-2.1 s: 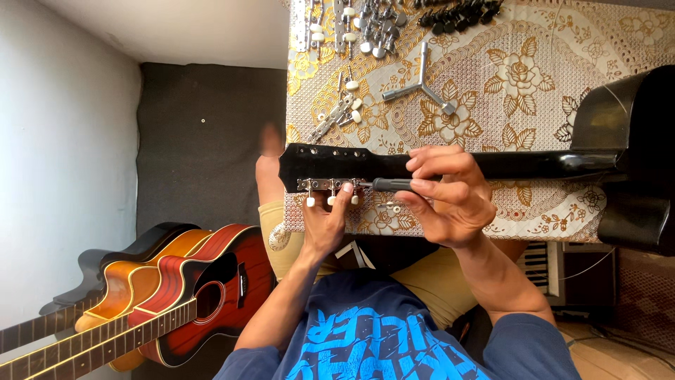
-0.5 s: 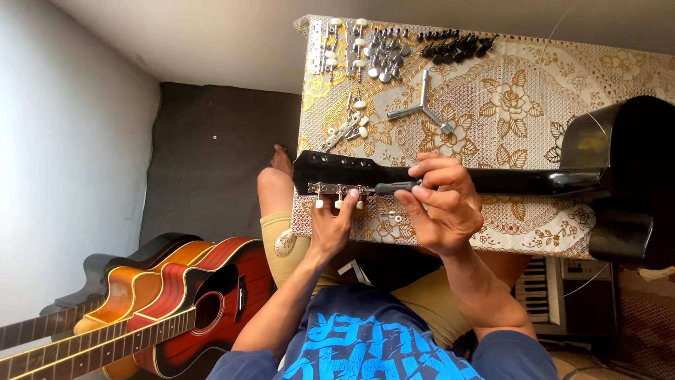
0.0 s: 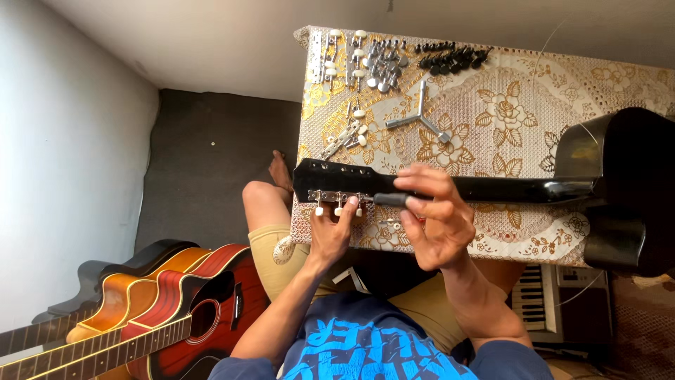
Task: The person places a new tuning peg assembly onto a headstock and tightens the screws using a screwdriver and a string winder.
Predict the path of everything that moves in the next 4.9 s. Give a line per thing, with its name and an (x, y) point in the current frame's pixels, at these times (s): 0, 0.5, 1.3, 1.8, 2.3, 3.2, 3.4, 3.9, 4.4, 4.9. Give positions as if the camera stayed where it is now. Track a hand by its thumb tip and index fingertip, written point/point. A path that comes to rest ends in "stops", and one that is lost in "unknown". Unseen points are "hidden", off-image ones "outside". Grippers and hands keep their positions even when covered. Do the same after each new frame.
black-handled screwdriver: (392, 199) (389, 199) (392, 199) (390, 196) (382, 195) (390, 196) (382, 199) (379, 200) stops
left hand: (354, 196)/(357, 216) (355, 195)/(356, 213) (356, 194)/(354, 214) (357, 200)/(355, 221) (351, 193)/(356, 210) (356, 200)/(358, 215) (360, 204)/(355, 205) stops
right hand: (400, 209)/(403, 209) (393, 210)/(401, 209) (397, 208)/(399, 200) (394, 205)/(394, 194) (384, 205)/(385, 193) (393, 204)/(401, 195) (390, 202)/(383, 204) (388, 205)/(381, 207) (392, 203)/(391, 207) (382, 207)/(390, 208)

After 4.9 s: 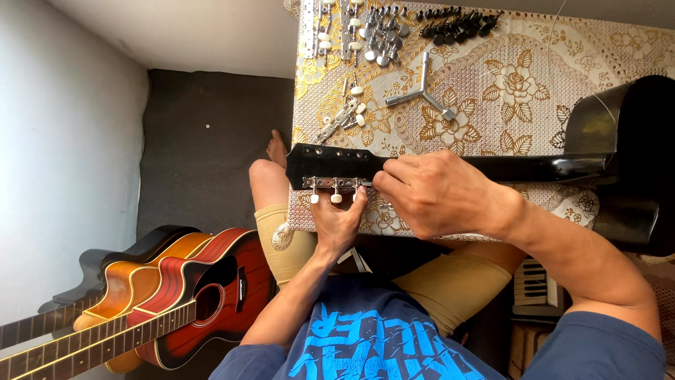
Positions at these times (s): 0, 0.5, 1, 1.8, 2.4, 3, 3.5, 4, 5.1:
right hand: (383, 190)/(392, 191) (393, 184)/(391, 184) (381, 188)/(389, 190) (387, 184)/(390, 183) (386, 185)/(389, 186) (387, 185)/(386, 186) (387, 190)/(387, 190) (378, 186)/(393, 189) (400, 183)/(394, 182)

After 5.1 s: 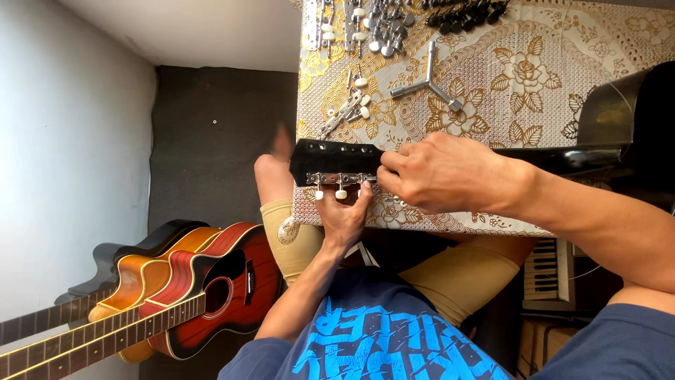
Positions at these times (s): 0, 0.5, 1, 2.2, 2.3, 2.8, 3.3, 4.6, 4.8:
black-handled screwdriver: (379, 178) (381, 178) hidden hidden (386, 173) (470, 128) (474, 130) (468, 126) (468, 127)
right hand: (403, 176)/(398, 174) (392, 178)/(402, 171) (400, 180)/(386, 176) (387, 180)/(397, 177) (390, 174)/(403, 172) (467, 134)/(471, 122) (480, 137)/(481, 123) (473, 135)/(473, 122) (473, 135)/(473, 122)

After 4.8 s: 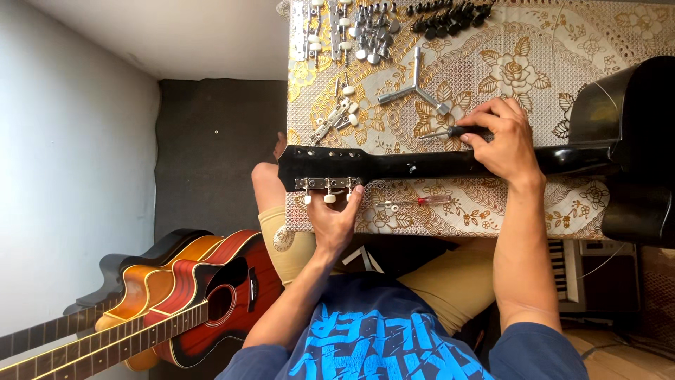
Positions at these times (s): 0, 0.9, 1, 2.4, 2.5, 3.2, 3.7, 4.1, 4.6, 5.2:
black-handled screwdriver: (458, 131) (457, 148) (443, 161) hidden hidden hidden (373, 180) (373, 181) (373, 185) (373, 188)
right hand: (463, 139)/(462, 126) (439, 148)/(433, 148) (464, 158)/(421, 178) (384, 165)/(380, 197) (392, 158)/(374, 195) (387, 166)/(377, 197) (367, 187)/(374, 170) (377, 185)/(377, 177) (377, 187)/(382, 181) (376, 197)/(379, 193)

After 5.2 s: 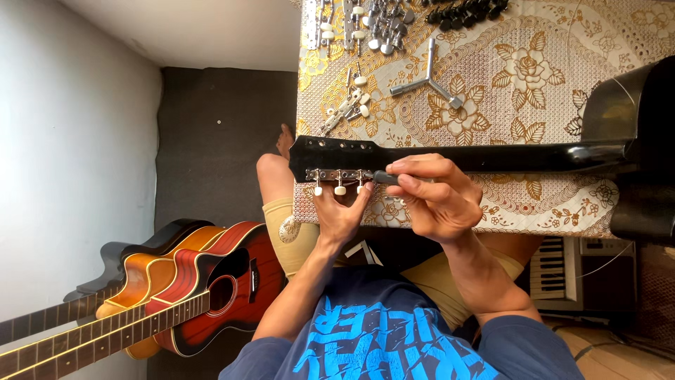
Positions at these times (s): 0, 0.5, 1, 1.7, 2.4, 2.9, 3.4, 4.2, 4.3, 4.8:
black-handled screwdriver: (389, 178) hidden hidden (378, 181) (377, 183) (375, 182) (375, 182) stops
right hand: (392, 187)/(395, 183) (385, 180)/(386, 178) (390, 179)/(392, 175) (409, 179)/(404, 174) (411, 182)/(404, 174) (397, 186)/(397, 181) (396, 185)/(389, 180) (416, 184)/(407, 181) (411, 183)/(409, 181) (403, 178)/(406, 176)

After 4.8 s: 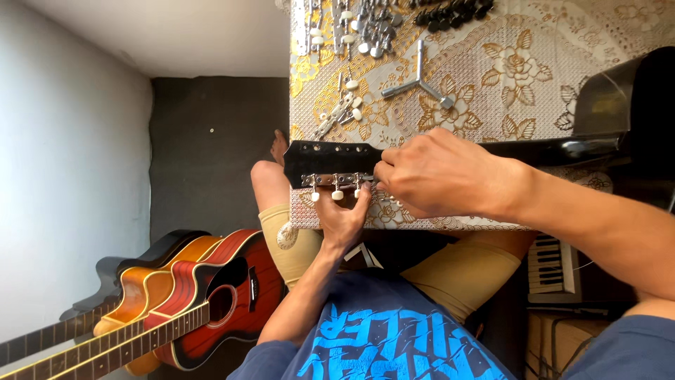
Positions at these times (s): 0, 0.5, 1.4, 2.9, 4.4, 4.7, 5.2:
black-handled screwdriver: (376, 178) (476, 128) (480, 123) stops
bare metal tuner mounting plate: (333, 116) (333, 116) (333, 116) (330, 121) (361, 197) (372, 197) (374, 197)
left hand: (371, 191)/(351, 180) (364, 176)/(354, 174) (364, 181)/(355, 179) (281, 217)/(272, 198) (366, 197)/(361, 183) (377, 200)/(370, 187) (375, 202)/(371, 196)
right hand: (399, 177)/(403, 176) (482, 129)/(482, 121) (486, 125)/(480, 114) (345, 108)/(339, 104) (388, 169)/(380, 161) (381, 172)/(372, 157) (376, 177)/(369, 174)

